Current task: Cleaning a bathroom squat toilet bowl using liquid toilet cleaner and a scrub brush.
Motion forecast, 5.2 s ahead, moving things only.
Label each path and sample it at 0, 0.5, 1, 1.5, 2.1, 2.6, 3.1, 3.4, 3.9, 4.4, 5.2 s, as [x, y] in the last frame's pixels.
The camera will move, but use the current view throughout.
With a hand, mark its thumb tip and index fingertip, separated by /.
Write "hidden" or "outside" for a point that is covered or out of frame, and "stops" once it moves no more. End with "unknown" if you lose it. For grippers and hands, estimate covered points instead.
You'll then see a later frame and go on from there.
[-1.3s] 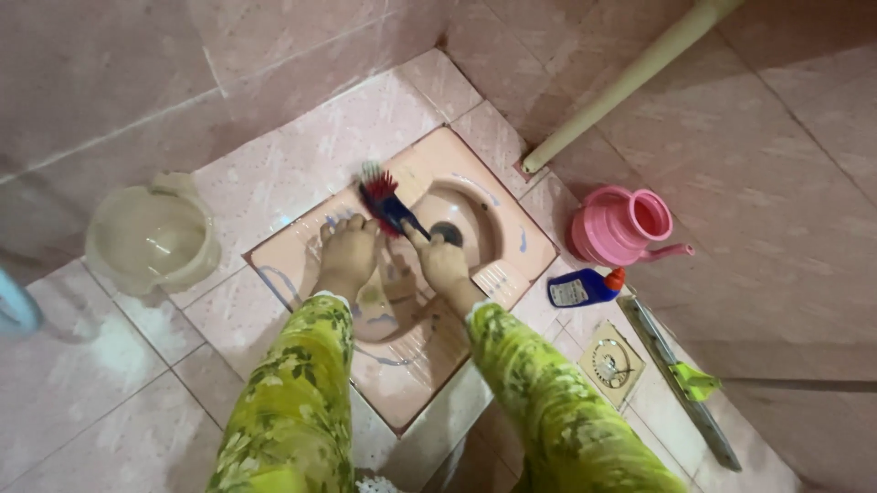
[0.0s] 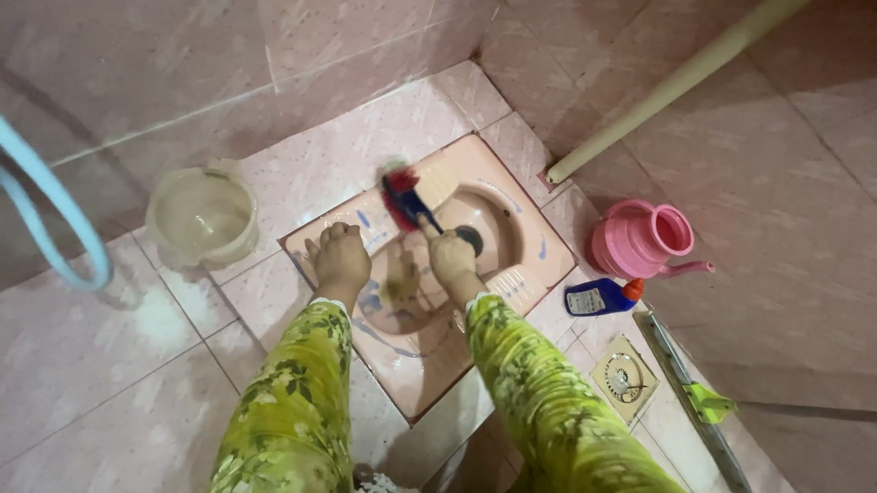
blue scrub brush with red bristles: [412, 205] [383, 222] [409, 238] [414, 213] [375, 240] [359, 253] [359, 234] [378, 311] [366, 297] [343, 248] [431, 198]
left hand: [352, 251]/[356, 234] [352, 248]/[348, 232] [341, 247]/[348, 233] [343, 251]/[349, 234] [339, 250]/[348, 234] [336, 246]/[341, 229] [335, 245]/[343, 229] [335, 245]/[336, 222] [331, 245]/[330, 221] [308, 243]/[308, 219] [331, 243]/[342, 224]
right hand: [442, 246]/[425, 212] [423, 262]/[400, 227] [445, 273]/[422, 240] [442, 254]/[424, 220] [416, 269]/[397, 244] [387, 299]/[375, 259] [397, 268]/[376, 233] [414, 342]/[386, 325] [394, 326]/[376, 300] [368, 287]/[361, 256] [447, 240]/[438, 210]

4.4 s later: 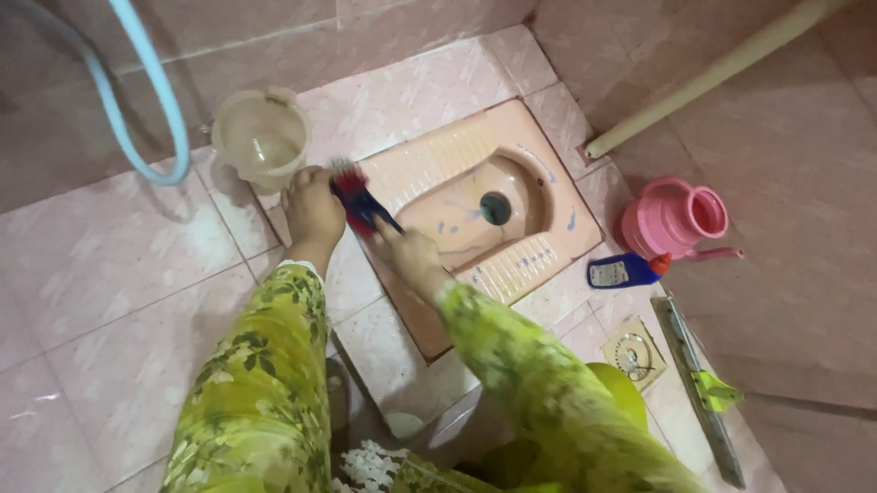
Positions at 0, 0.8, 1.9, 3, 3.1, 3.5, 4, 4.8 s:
blue scrub brush with red bristles: [364, 207] [457, 168] [484, 151] [493, 138] [484, 132] [521, 180] [494, 180] [549, 272]
left hand: [330, 196]/[333, 171] [353, 199]/[366, 182] [401, 198]/[412, 178] [443, 202]/[455, 169] [446, 200]/[458, 169] [449, 210]/[462, 181] [462, 219]/[477, 193] [522, 266]/[535, 248]
right hand: [385, 248]/[381, 216] [469, 213]/[464, 181] [488, 203]/[487, 164] [464, 181]/[460, 164] [462, 177]/[497, 146] [509, 217]/[527, 197] [489, 226]/[499, 194] [532, 316]/[547, 287]

